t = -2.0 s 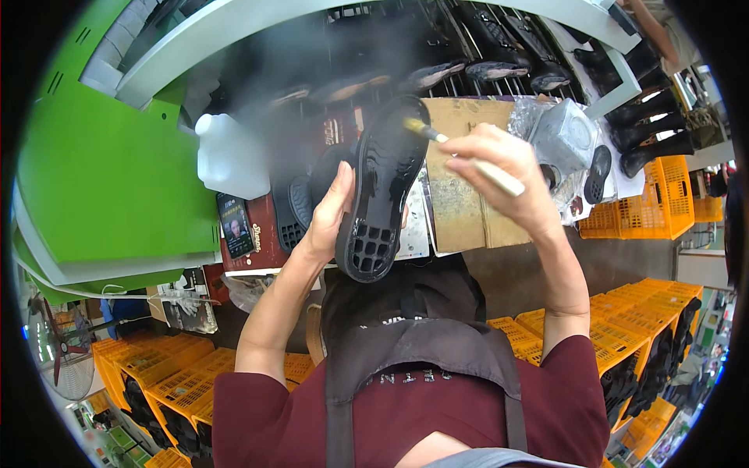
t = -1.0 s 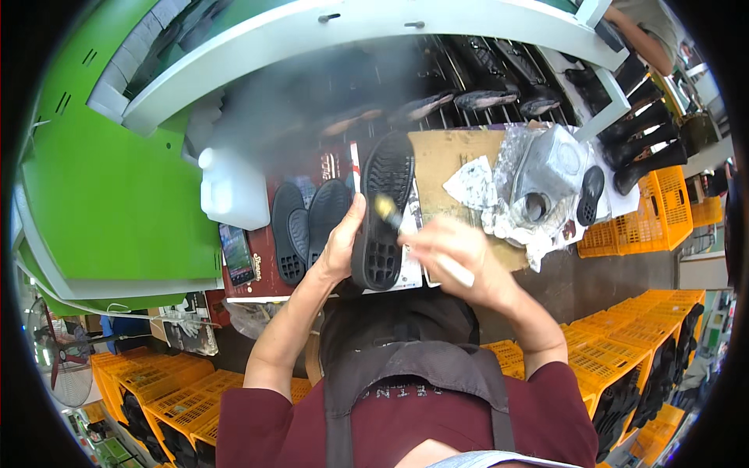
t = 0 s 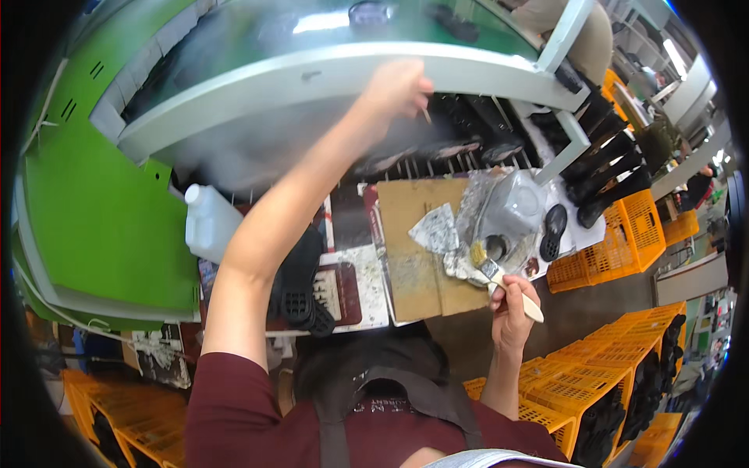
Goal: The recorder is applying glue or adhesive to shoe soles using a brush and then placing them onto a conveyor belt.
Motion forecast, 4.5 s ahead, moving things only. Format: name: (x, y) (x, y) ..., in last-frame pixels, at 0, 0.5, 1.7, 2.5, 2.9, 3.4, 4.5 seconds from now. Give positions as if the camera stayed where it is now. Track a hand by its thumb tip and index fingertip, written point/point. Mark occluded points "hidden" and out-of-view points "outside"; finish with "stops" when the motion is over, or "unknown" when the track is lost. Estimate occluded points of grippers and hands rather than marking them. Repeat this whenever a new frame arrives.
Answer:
black rubber shoe sole: (300, 276) (300, 276) (313, 264) (302, 240) (328, 246) (371, 278) (351, 296)
white-handled glue brush: (506, 282) (470, 271) (511, 249) (514, 266) (519, 279) (403, 286) (395, 274)
left hand: (415, 67)/(419, 74) (330, 302)/(296, 267) (296, 287)/(292, 276) (257, 249)/(286, 228) (363, 261)/(343, 211) (411, 291)/(395, 234) (325, 263)/(368, 282)
right hand: (514, 284)/(505, 276) (483, 272)/(474, 263) (500, 240)/(503, 246) (510, 260)/(509, 258) (529, 274)/(517, 268) (408, 289)/(395, 272) (385, 274)/(379, 270)

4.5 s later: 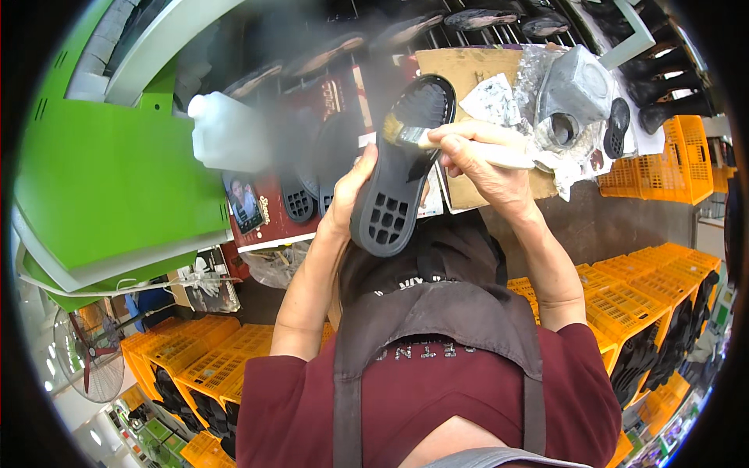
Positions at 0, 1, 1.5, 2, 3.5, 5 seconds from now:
black rubber shoe sole: (403, 166) (397, 176) (406, 202) (387, 176) (394, 177) (395, 175)
white-handled glue brush: (456, 145) (433, 188) (441, 191) (498, 142) (462, 165) (464, 136)
left hand: (364, 140)/(421, 160) (389, 142)/(424, 161) (399, 162)/(426, 200) (360, 134)/(407, 156) (367, 157)/(407, 165) (378, 166)/(398, 145)
right hand: (444, 145)/(434, 142) (441, 191)/(419, 184) (474, 215)/(445, 201) (508, 175)/(487, 157) (449, 179)/(439, 162) (445, 137)/(442, 136)

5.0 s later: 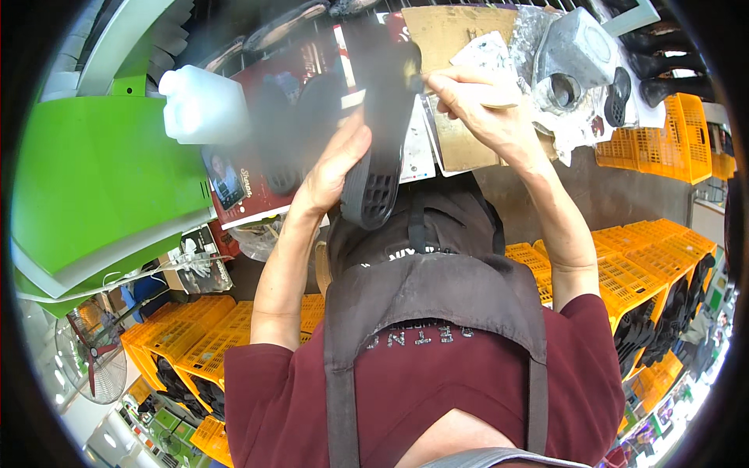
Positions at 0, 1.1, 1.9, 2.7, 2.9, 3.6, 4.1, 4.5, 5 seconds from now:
black rubber shoe sole: (382, 135) (361, 106) (354, 95) (317, 85) (325, 82) (313, 75) (335, 80) (337, 80) (324, 70)
white-handled glue brush: (459, 90) (474, 105) (557, 94) (495, 40) (455, 47) (486, 61) (451, 49) (458, 47) (475, 47)
stained white rag: (482, 56) (482, 56) (482, 56) (459, 58) (413, 78) (437, 71) (408, 72) (408, 79) (430, 65)
left hand: (362, 124)/(385, 102) (321, 70)/(352, 61) (337, 69)/(334, 66) (330, 84)/(323, 79) (351, 82)/(335, 75) (330, 72)/(332, 64) (351, 78)/(347, 74) (359, 78)/(352, 74) (318, 80)/(335, 73)
right hand: (437, 90)/(433, 90) (497, 77)/(471, 93) (549, 72)/(530, 58) (477, 55)/(472, 42) (423, 65)/(424, 46) (453, 61)/(454, 55) (408, 62)/(416, 46) (419, 53)/(427, 45) (437, 44)/(445, 40)

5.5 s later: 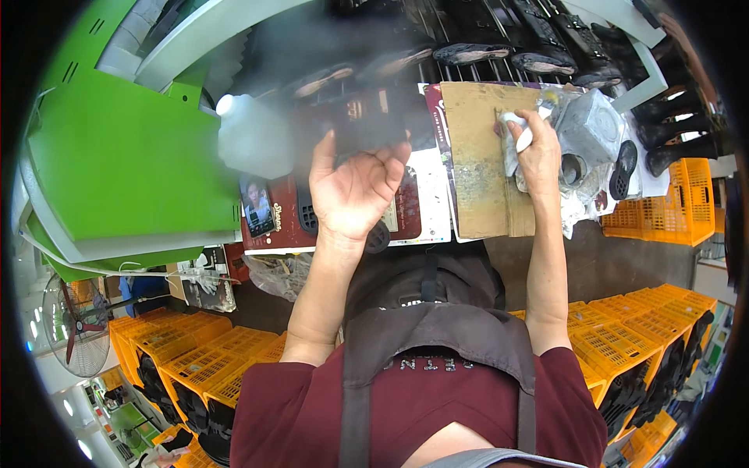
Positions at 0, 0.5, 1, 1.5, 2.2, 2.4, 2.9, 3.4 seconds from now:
black rubber shoe sole: (357, 126) (410, 164) (413, 177) (409, 187) (416, 171) (421, 153) (432, 146) (475, 138)
white-handled glue brush: (532, 129) (485, 155) (473, 166) (466, 177) (465, 186) (525, 190) (558, 195) (589, 202)
left hand: (332, 131)/(377, 118) (359, 144)/(420, 156) (356, 144)/(423, 160) (355, 146)/(421, 173) (373, 146)/(425, 159) (378, 142)/(429, 157) (384, 138)/(438, 153) (438, 141)/(483, 145)
right hand: (515, 121)/(521, 113) (475, 169)/(475, 143) (458, 190)/(451, 166) (458, 194)/(449, 171) (458, 191)/(452, 176) (521, 196)/(508, 184) (570, 197)/(550, 186) (601, 208)/(588, 197)

